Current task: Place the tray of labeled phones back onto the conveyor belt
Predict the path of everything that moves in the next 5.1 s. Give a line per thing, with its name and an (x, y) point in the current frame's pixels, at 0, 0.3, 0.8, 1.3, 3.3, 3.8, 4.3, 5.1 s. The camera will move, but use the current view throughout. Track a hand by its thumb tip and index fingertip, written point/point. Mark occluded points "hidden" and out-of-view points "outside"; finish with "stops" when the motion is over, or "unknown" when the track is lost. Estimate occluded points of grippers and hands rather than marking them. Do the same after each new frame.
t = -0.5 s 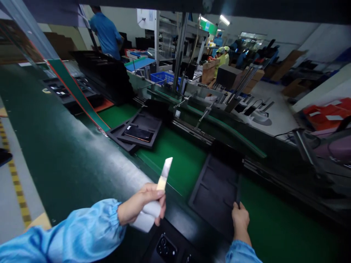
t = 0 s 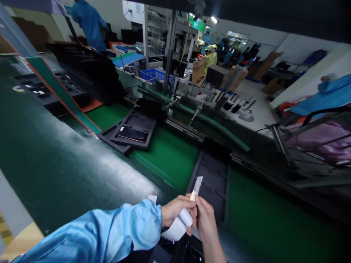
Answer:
white label roll strip: (180, 224) (179, 206) (202, 214) (210, 198) (206, 209) stops
small blade with taped handle: (196, 189) (209, 199) hidden hidden hidden hidden hidden (213, 224)
black tray of four labeled phones: (178, 254) (178, 254) (178, 254) hidden outside outside hidden hidden
left hand: (197, 202)/(195, 216) (189, 179)/(194, 195) (203, 185)/(212, 202) (206, 224)/(206, 227) outside outside outside outside
right hand: (197, 195)/(189, 197) (209, 199)/(211, 204) (206, 210)/(201, 199) (209, 175)/(210, 174) outside unknown

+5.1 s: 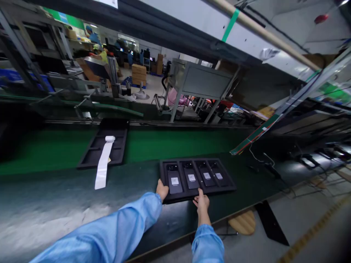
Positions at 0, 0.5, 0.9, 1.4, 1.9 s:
black tray of four labeled phones: (196, 178) (202, 177) (202, 178) (203, 179) (205, 181)
right hand: (199, 189)/(197, 194) (198, 191)/(199, 196) (195, 190)/(200, 195) (197, 198)/(204, 199) (194, 204)/(205, 205)

